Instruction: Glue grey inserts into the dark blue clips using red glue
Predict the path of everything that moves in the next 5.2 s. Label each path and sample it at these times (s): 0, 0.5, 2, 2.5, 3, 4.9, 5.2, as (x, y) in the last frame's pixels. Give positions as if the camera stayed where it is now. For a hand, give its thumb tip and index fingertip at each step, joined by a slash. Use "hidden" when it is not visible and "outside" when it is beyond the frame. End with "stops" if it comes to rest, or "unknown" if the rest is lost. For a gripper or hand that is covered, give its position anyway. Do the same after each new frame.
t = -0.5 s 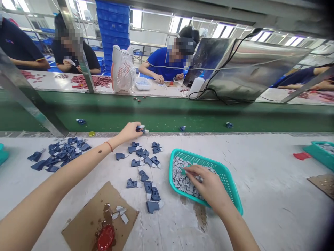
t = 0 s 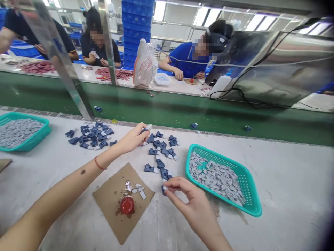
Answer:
dark blue clip with grey tip: (145, 129) (104, 187) (114, 207) (114, 212) (115, 222) hidden hidden
small grey insert: (164, 187) (126, 204) (117, 209) (118, 214) (121, 226) hidden hidden
left hand: (149, 132)/(146, 134) (108, 185)/(110, 185) (118, 210)/(120, 203) (118, 215)/(119, 206) (121, 222)/(121, 213) (148, 135)/(151, 131) (153, 161)/(161, 138)
right hand: (167, 189)/(163, 186) (128, 203)/(120, 207) (116, 211)/(118, 206) (118, 216)/(118, 212) (120, 214)/(120, 199) unknown

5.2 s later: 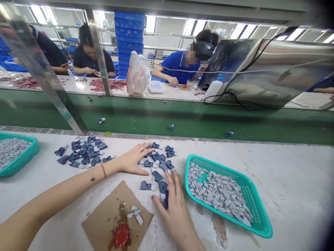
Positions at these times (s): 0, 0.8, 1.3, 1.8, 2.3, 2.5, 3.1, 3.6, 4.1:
dark blue clip with grey tip: (171, 128) (159, 132) hidden hidden hidden hidden hidden hidden hidden
left hand: (148, 177)/(156, 150) (157, 134)/(161, 136) (149, 193)/(158, 156) (146, 179)/(156, 148) (151, 174)/(164, 158) (153, 179)/(162, 157) (153, 176)/(161, 161) (147, 188)/(152, 165) (147, 183)/(149, 171)
right hand: (158, 192)/(166, 172) (166, 177)/(169, 163) (166, 151)/(171, 146) (153, 184)/(163, 160) (160, 185)/(161, 170) (161, 185)/(161, 168) (158, 189)/(162, 173) (159, 189)/(164, 173) (162, 187)/(162, 178)

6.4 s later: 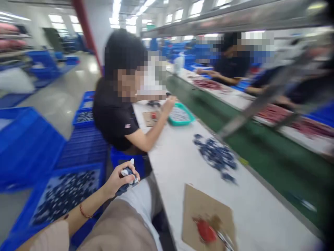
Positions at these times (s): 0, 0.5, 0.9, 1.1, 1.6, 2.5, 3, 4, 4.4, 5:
dark blue clip with grey tip: hidden hidden (265, 171) (265, 171) (265, 171) (257, 156) hidden hidden hidden hidden
left hand: (134, 175)/(133, 174) (73, 180)/(78, 190) (95, 177)/(96, 186) (148, 188)/(151, 191) outside (266, 165)/(262, 159) outside outside outside outside

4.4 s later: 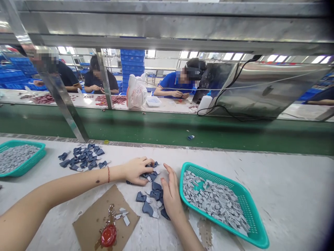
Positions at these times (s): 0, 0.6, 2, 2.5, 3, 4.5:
left hand: (147, 182)/(152, 174) (152, 186)/(161, 172) unknown

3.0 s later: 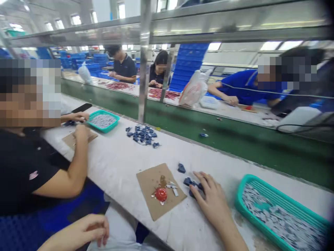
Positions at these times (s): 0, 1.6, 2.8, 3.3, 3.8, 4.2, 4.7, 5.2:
dark blue clip with grey tip: hidden (166, 162) (160, 210) (156, 206) (151, 200) (145, 191) (148, 191) (153, 190)
left hand: (101, 235)/(97, 244) (169, 158)/(167, 157) (174, 216)/(172, 227) (164, 202)/(163, 222) (160, 198)/(163, 207) (148, 187)/(153, 189) (149, 190)/(151, 188) (154, 191)/(154, 189)
right hand: (197, 184)/(199, 172) (276, 200)/(265, 197) unknown

